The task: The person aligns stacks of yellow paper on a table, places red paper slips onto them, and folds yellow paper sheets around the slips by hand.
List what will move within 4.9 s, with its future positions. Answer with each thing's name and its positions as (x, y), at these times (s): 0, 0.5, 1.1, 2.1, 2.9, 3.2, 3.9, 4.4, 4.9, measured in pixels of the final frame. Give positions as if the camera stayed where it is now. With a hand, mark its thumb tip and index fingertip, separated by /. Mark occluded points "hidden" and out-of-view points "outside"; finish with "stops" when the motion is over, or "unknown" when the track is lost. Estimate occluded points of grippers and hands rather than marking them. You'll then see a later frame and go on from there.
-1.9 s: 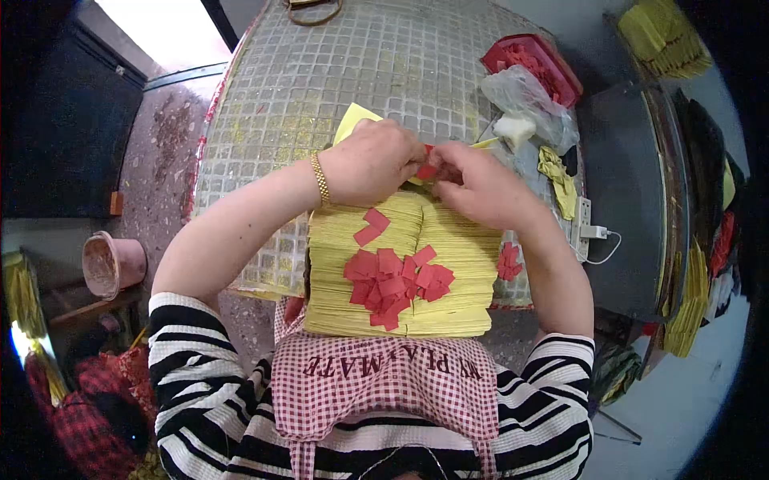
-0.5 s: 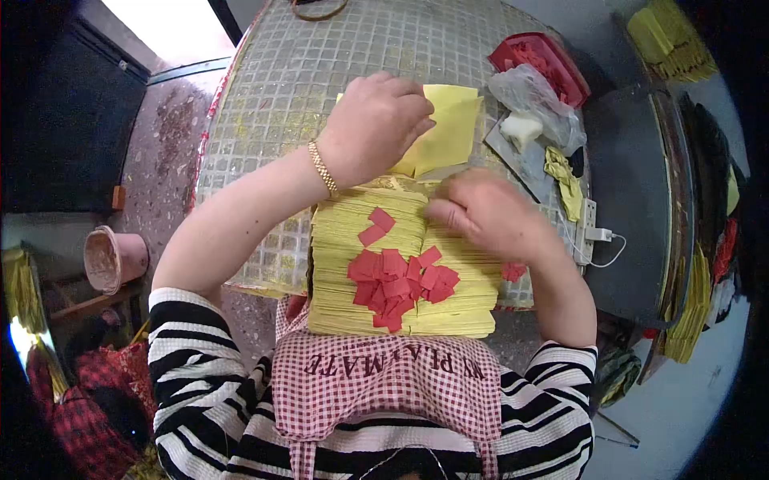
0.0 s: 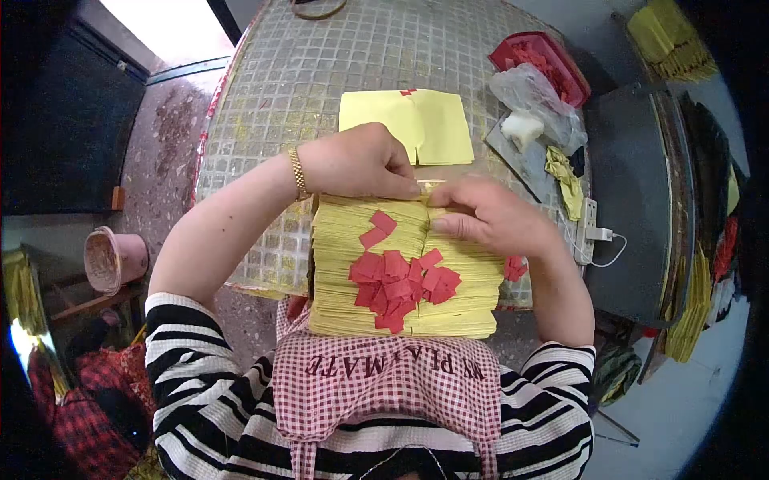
folded yellow paper sheet: (424, 191) (421, 180) (438, 184) (429, 168) (438, 186) (443, 175) (423, 142) (408, 126) (408, 126)
small red paper slip: hidden hidden hidden (459, 165) (435, 173) (435, 165) (435, 142) (432, 134) (432, 134)
small red paper slip: (383, 222) (383, 222) (383, 222) (383, 222) (383, 222) (383, 222) (383, 222) (383, 222) (418, 238)
left hand: (402, 198)/(393, 186) (400, 177)/(393, 170) (416, 176)/(412, 175) (417, 160)/(412, 162) (428, 173)/(424, 174) (424, 183)/(415, 184) (422, 156)/(405, 159) (418, 179)/(409, 179) (409, 180)/(407, 178)
right hand: (446, 208)/(439, 194) (454, 183)/(448, 163) (454, 198)/(450, 176) (463, 192)/(462, 172) (456, 186)/(451, 156) (455, 185)/(451, 155) (449, 178)/(449, 177) (453, 180)/(450, 162) (423, 232)/(408, 212)

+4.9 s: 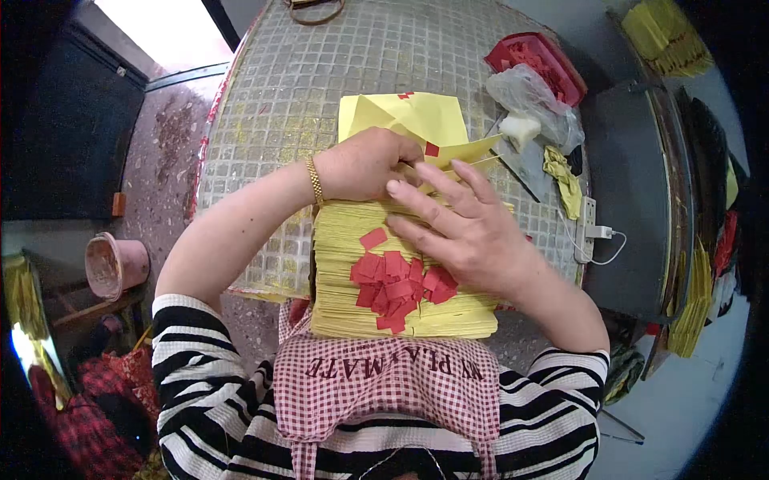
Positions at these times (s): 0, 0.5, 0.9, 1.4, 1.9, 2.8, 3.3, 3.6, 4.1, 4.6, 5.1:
folded yellow paper sheet: (406, 131) (406, 131) (406, 131) (406, 131) (406, 131) (406, 131) (406, 131) (406, 131) (433, 117) hidden hidden
folded yellow paper sheet: (440, 168) (432, 181) (436, 171) (435, 152) (435, 172) (438, 163) (437, 170) (443, 175) (424, 150) (406, 117) (406, 117)
small red paper slip: (431, 149) (431, 149) (431, 149) (431, 149) (431, 149) (431, 149) (431, 149) (431, 149) (435, 106) (403, 90) (403, 90)
small red paper slip: (417, 238) (450, 254) stops
small red paper slip: hidden hidden hidden (435, 169) (443, 198) (426, 174) (401, 235) stops
left hand: (407, 182)/(406, 180) (410, 183)/(405, 184) (417, 171)/(410, 172) (415, 175)/(411, 174) (421, 178)/(411, 175) (414, 186)/(403, 182) (420, 172)/(415, 169) (428, 178)/(414, 179) (416, 139)/(399, 138) (421, 160)/(413, 151) (419, 181)/(415, 178)
right hand: (422, 233)/(407, 213) (459, 261)/(459, 244) (476, 225)/(478, 214) (448, 189)/(443, 169) (457, 220)/(444, 197) (452, 210)/(438, 183) (427, 272)/(417, 223) (474, 179)/(467, 144) (444, 203)/(442, 189) (447, 180)/(445, 176) (450, 187)/(446, 173)

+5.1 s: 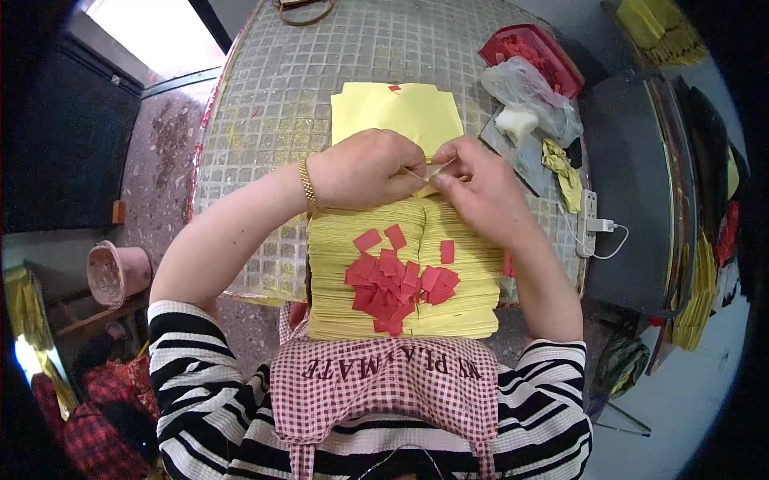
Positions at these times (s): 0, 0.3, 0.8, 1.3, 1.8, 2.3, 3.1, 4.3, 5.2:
folded yellow paper sheet: (427, 181) (422, 187) (422, 173) (429, 181) (432, 181) (424, 163) (399, 116) stops
folded yellow paper sheet: hidden hidden hidden hidden hidden hidden (417, 179) (430, 179) (433, 177)
small red paper slip: (395, 236) (396, 237) (436, 172) (419, 175) (420, 166) (421, 156) (395, 91) stops
left hand: (412, 180)/(409, 178) (404, 183)/(402, 188) (411, 169)/(405, 170) (409, 188)/(397, 188) (417, 189)/(406, 189) (432, 129)/(420, 113) (399, 174)/(380, 178) (408, 190)/(403, 188) (413, 182)/(408, 187)
right hand: (444, 185)/(441, 171) (429, 240)/(418, 232) (442, 196)/(439, 184) (460, 168)/(455, 141) (449, 183)/(442, 162) (439, 200)/(435, 194) (451, 187)/(446, 163) (464, 266)/(457, 248) (457, 248)/(463, 229)

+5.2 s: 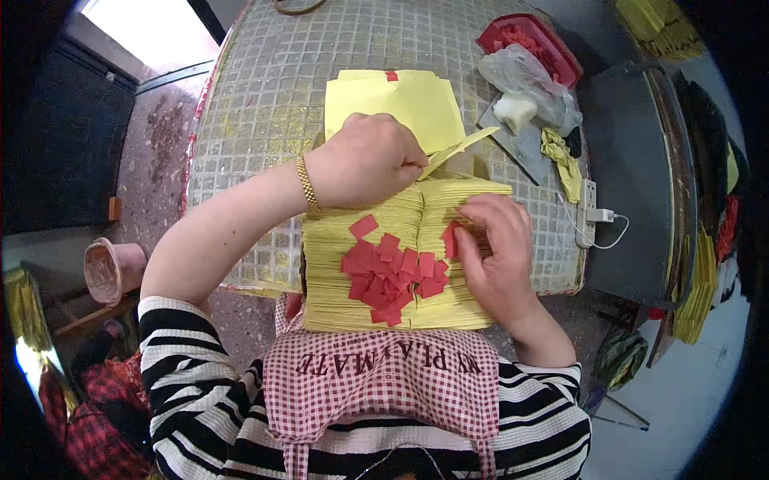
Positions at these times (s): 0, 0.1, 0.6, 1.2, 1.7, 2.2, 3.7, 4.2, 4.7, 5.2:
folded yellow paper sheet: (431, 163) (431, 164) (415, 161) (425, 172) (427, 164) (426, 127) (396, 99) stops
small red paper slip: hidden hidden (425, 153) (427, 160) hidden hidden (402, 81) stops
small red paper slip: (451, 232) (451, 232) (451, 232) (451, 232) (451, 232) (451, 232) (451, 232) (449, 233) (474, 169) (415, 147)
left hand: (411, 167)/(406, 172) (411, 164)/(406, 168) (406, 154)/(398, 156) (420, 163)/(410, 162) (410, 156)/(406, 158) (419, 134)/(429, 114) (411, 161)/(403, 158) (403, 167)/(399, 166) (406, 158)/(400, 158) (404, 155)/(394, 155)
right hand: (456, 235)/(463, 215) (468, 224)/(477, 206) (436, 174)/(431, 161) (447, 170)/(440, 144) (446, 161)/(442, 141) (438, 180)/(441, 175) (445, 163)/(443, 142) (470, 245)/(468, 229) (472, 186)/(479, 172) (431, 174)/(425, 153)

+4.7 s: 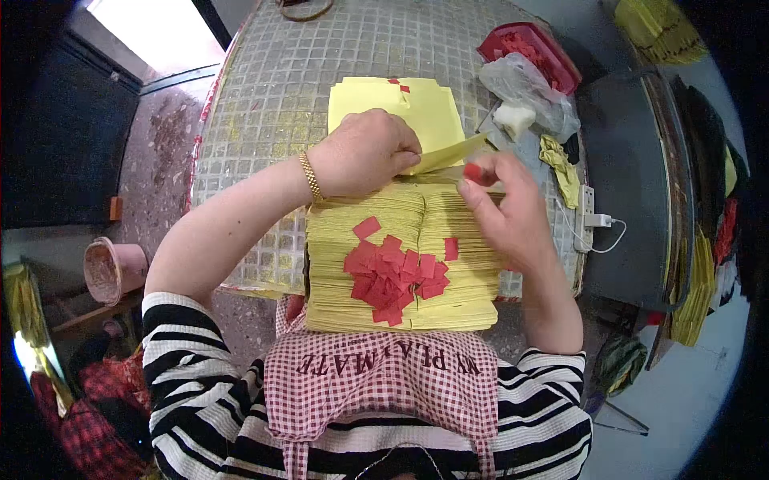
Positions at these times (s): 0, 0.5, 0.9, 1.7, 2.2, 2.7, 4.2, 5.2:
folded yellow paper sheet: (425, 161) (421, 161) (419, 172) (416, 134) (392, 112) stops
small red paper slip: (473, 173) (417, 153) (422, 163) (416, 113) (408, 84) stops
left hand: (407, 162)/(402, 163) (406, 159)/(396, 160) (417, 153)/(412, 159) (414, 113)/(404, 102) (395, 166)/(384, 163) (412, 169)/(404, 169) (404, 172)/(403, 173) (407, 158)/(403, 158)
right hand: (471, 189)/(478, 176) (432, 178)/(426, 158) (447, 173)/(441, 144) (435, 198)/(438, 188) (440, 180)/(439, 169) (444, 175)/(440, 158) (455, 247)/(456, 214) (444, 181)/(436, 163)

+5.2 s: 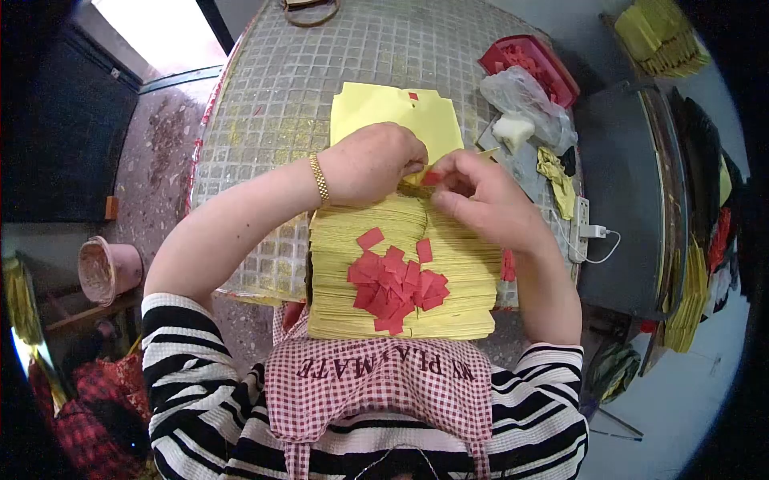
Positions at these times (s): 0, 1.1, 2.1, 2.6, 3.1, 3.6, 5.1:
folded yellow paper sheet: (418, 179) (429, 188) (407, 124) stops
folded yellow paper sheet: hidden hidden hidden hidden (414, 189) (424, 189) (430, 185)
small red paper slip: (431, 178) hidden (413, 101) stops
left hand: (410, 170)/(406, 170) (417, 186)/(409, 188) (396, 136)/(402, 131) (392, 150)/(398, 145) (390, 172)/(391, 174) (403, 172)/(398, 171) (405, 183)/(407, 183)
right hand: (447, 194)/(439, 177) (453, 184)/(452, 152) (484, 155)/(521, 146) (514, 171)/(512, 163) (456, 194)/(441, 187) (442, 183)/(439, 179) (444, 246)/(448, 223)

